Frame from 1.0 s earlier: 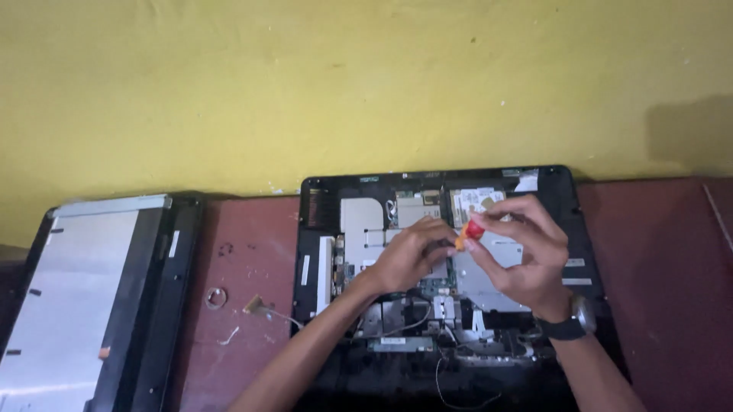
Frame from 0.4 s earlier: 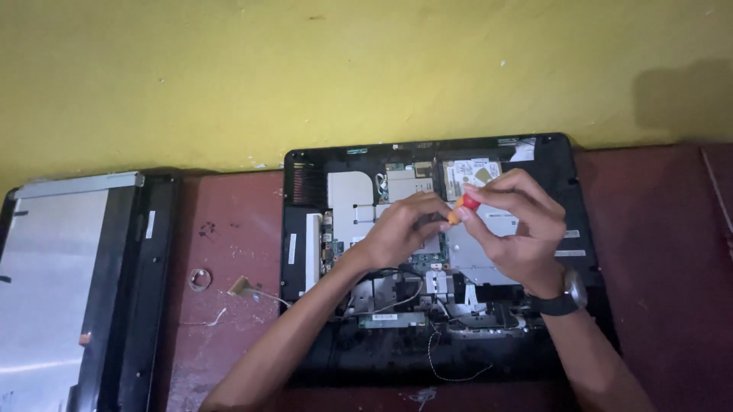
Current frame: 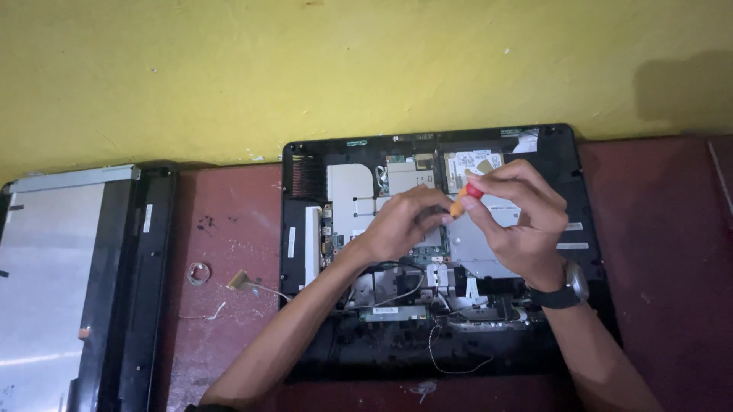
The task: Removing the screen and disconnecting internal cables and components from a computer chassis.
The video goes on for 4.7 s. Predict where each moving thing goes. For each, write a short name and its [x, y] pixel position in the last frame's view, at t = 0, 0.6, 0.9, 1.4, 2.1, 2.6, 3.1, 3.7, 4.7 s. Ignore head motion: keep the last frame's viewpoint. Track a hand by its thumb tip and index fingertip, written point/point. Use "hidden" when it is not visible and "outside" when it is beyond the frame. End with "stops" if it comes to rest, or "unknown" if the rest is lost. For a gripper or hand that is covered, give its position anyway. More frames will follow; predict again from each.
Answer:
left hand: [448, 219]/[456, 215] [438, 197]/[444, 172] [380, 239]/[387, 203] [381, 239]/[382, 206] [452, 223]/[463, 216] [450, 220]/[463, 210] [446, 219]/[459, 212] [446, 222]/[458, 214] [443, 215]/[451, 204]

